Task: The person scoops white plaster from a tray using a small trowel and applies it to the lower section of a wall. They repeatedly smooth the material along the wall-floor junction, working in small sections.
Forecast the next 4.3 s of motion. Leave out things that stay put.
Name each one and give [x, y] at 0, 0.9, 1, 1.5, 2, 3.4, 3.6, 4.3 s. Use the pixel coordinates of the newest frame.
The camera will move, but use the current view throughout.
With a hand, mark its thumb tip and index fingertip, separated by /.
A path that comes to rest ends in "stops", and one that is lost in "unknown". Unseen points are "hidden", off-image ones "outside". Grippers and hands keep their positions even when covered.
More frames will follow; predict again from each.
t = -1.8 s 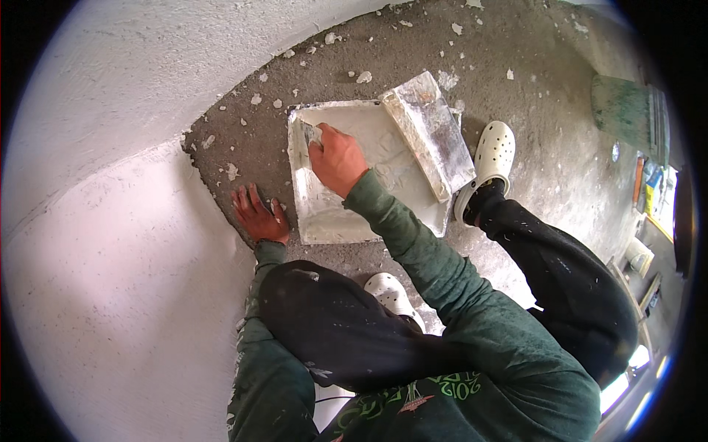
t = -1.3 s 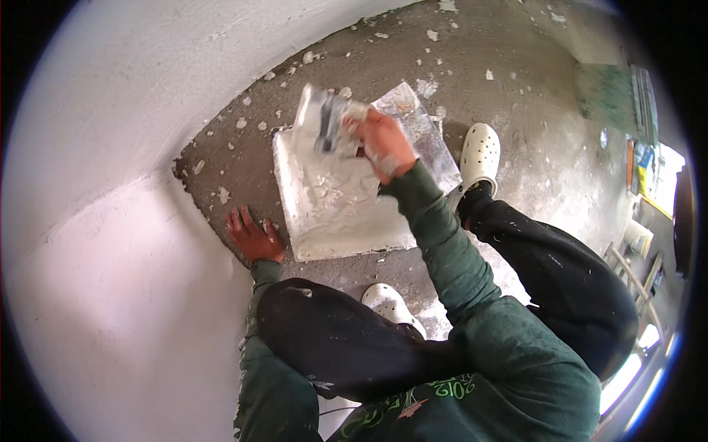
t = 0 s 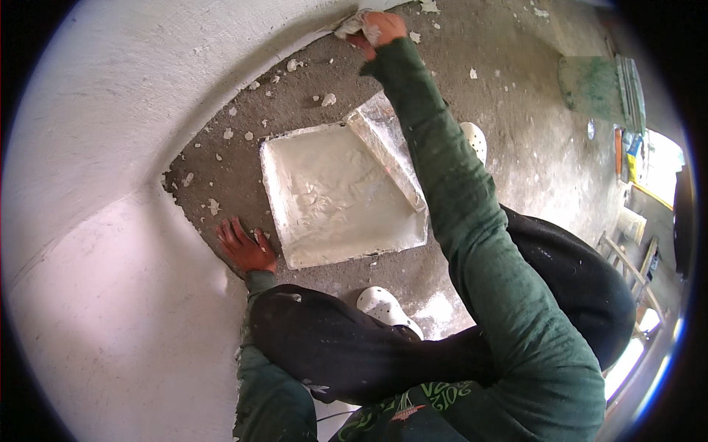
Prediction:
small metal putty knife: [351, 27] [424, 24] [462, 50] [487, 26] outside [488, 128] [404, 246] [320, 318]
left hand: [257, 231]/[235, 218] [263, 258]/[237, 246] [266, 269]/[240, 258] [300, 234]/[279, 218] [350, 197]/[337, 211] [373, 214]/[350, 211] [333, 293]/[322, 301] [322, 328]/[313, 325]
right hand: [351, 36]/[362, 24] [449, 34]/[458, 28] [487, 46]/[493, 40] [502, 22]/[493, 24] outside [499, 124]/[495, 103] [420, 232]/[417, 210] [334, 314]/[325, 307]

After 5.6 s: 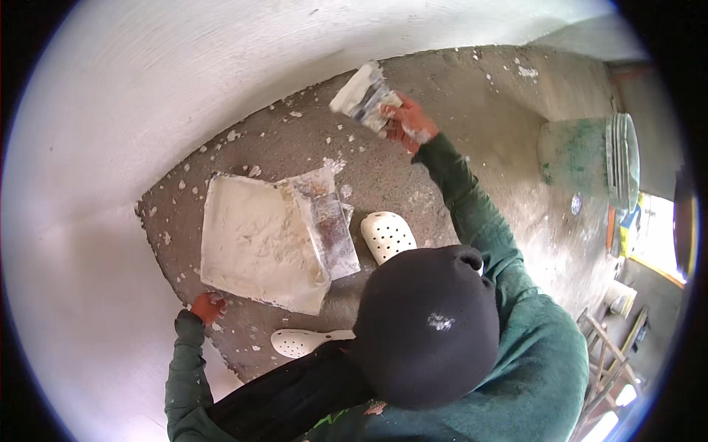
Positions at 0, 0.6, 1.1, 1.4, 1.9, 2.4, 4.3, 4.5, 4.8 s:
small metal putty knife: [365, 97] [418, 63] [447, 65] [463, 59] [461, 59] [471, 61] [525, 59] [474, 50] [503, 49]
left hand: [223, 302]/[226, 304] [255, 292]/[256, 293] [269, 285]/[270, 288] [269, 289]/[270, 292] [272, 288]/[274, 292] [274, 294]/[275, 298] [312, 257]/[312, 263] [296, 275]/[295, 280] [289, 281]/[288, 286]
right hand: [383, 106]/[379, 98] [432, 68]/[436, 66] [446, 65]/[445, 64] [476, 62]/[470, 62] [468, 62]/[465, 66] [479, 63]/[477, 70] [541, 60]/[541, 61] [508, 55]/[506, 58] [512, 47]/[507, 49]

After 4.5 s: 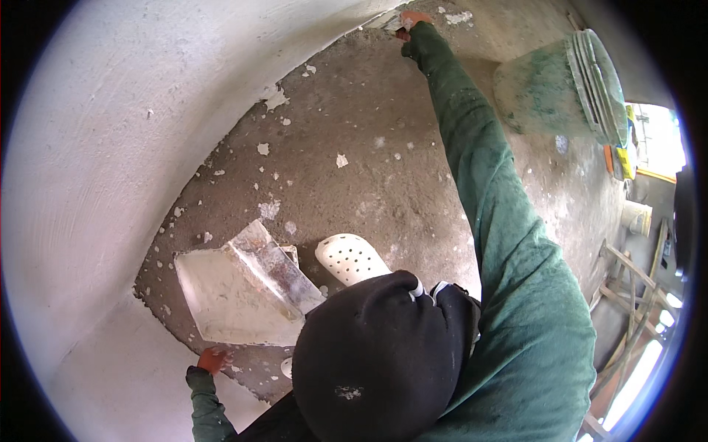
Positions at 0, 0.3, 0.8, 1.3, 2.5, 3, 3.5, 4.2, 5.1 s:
small metal putty knife: [386, 21] [417, 7] [396, 26] [382, 45] [304, 95] [227, 93] [270, 112] [226, 113] [282, 37]
left hand: [230, 337]/[234, 338] [231, 338]/[234, 340] [228, 335]/[232, 337] [228, 345]/[232, 346] [219, 350]/[222, 353] [216, 353]/[220, 354] stops
right hand: [435, 10]/[436, 15] [428, 0]/[424, 4] [409, 25]/[414, 28] [396, 51]/[403, 46] [312, 83]/[306, 83] [248, 90]/[241, 85] [279, 113]/[289, 114] [241, 102]/[230, 96] [298, 19]/[289, 19]

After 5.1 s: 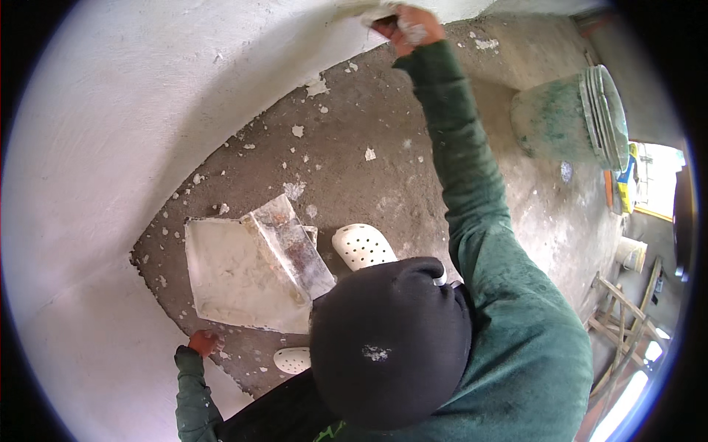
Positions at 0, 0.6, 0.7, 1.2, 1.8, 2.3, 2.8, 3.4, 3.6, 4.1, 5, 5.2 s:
small metal putty knife: [379, 19] [423, 5] [452, 1] [403, 28] [444, 34] outside [394, 14] [137, 272] [115, 297] [125, 300] [235, 434] outside
left hand: [217, 336]/[221, 339] [223, 335]/[227, 338] [223, 335]/[227, 338] [220, 349]/[225, 352] [227, 336]/[230, 338] [218, 342]/[222, 346] [215, 358]/[220, 361] [176, 366]/[179, 365] [175, 379]/[178, 377] [199, 394]/[195, 395] [214, 425]/[225, 416] [214, 435]/[221, 422]
right hand: [397, 10]/[387, 9] outside outside [416, 15]/[409, 20] [457, 28]/[452, 31] [489, 3]/[486, 2] [397, 40]/[405, 28] [145, 278]/[143, 268] [119, 299]/[115, 291] [124, 301]/[124, 292] [243, 441]/[238, 437] outside

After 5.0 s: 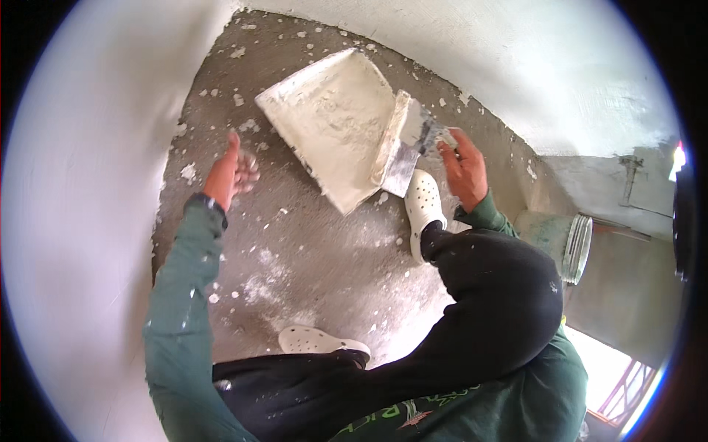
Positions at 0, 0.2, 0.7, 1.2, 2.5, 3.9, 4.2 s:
small metal putty knife: [424, 133] [424, 197] [447, 153] [448, 168] outside [252, 387] [244, 388]
square white plaster tray: [335, 127] [335, 127] [335, 131] [333, 140] [288, 247] stops
left hand: [236, 137]/[254, 158] [179, 161]/[224, 163] [299, 151]/[286, 145] [299, 208]/[282, 203] outside [227, 440]/[227, 422] [230, 414]/[224, 399]
right hand: [445, 146]/[450, 132] [455, 222]/[461, 201] [458, 172]/[459, 160] [465, 182]/[462, 168] outside [254, 389]/[255, 383] [245, 391]/[244, 381]

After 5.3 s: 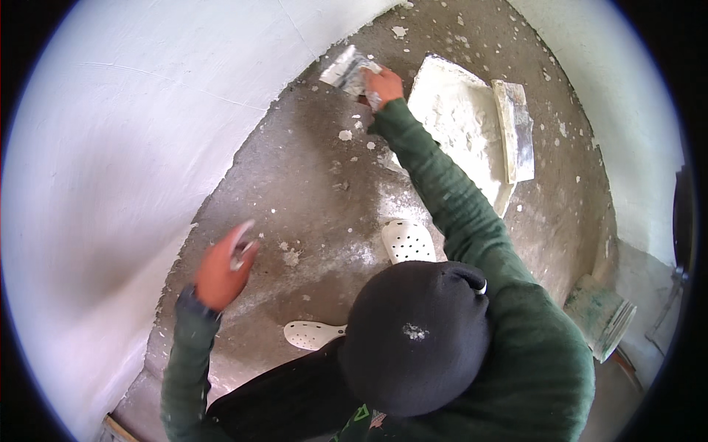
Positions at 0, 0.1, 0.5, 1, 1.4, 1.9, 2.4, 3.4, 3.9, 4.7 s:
small metal putty knife: [350, 71] [363, 75] [408, 56] [405, 44] [379, 56] [311, 77] [346, 72] [330, 69] [339, 55] [289, 92]
left hand: [255, 248]/[251, 221] [277, 205]/[275, 175] [328, 79]/[337, 53] [335, 77]/[338, 64] [337, 103]/[327, 102] [250, 259]/[244, 247] [295, 120]/[293, 97] [274, 109]/[276, 93] [278, 107]/[277, 94] [218, 295]/[211, 279]
right hand: [361, 70]/[360, 71] [375, 74]/[371, 74] [432, 60]/[426, 55] [427, 48]/[421, 44] [395, 54]/[389, 53] [320, 74]/[323, 76] [367, 72]/[361, 72] [354, 69]/[347, 65] [365, 55]/[357, 53] [297, 88]/[306, 97]

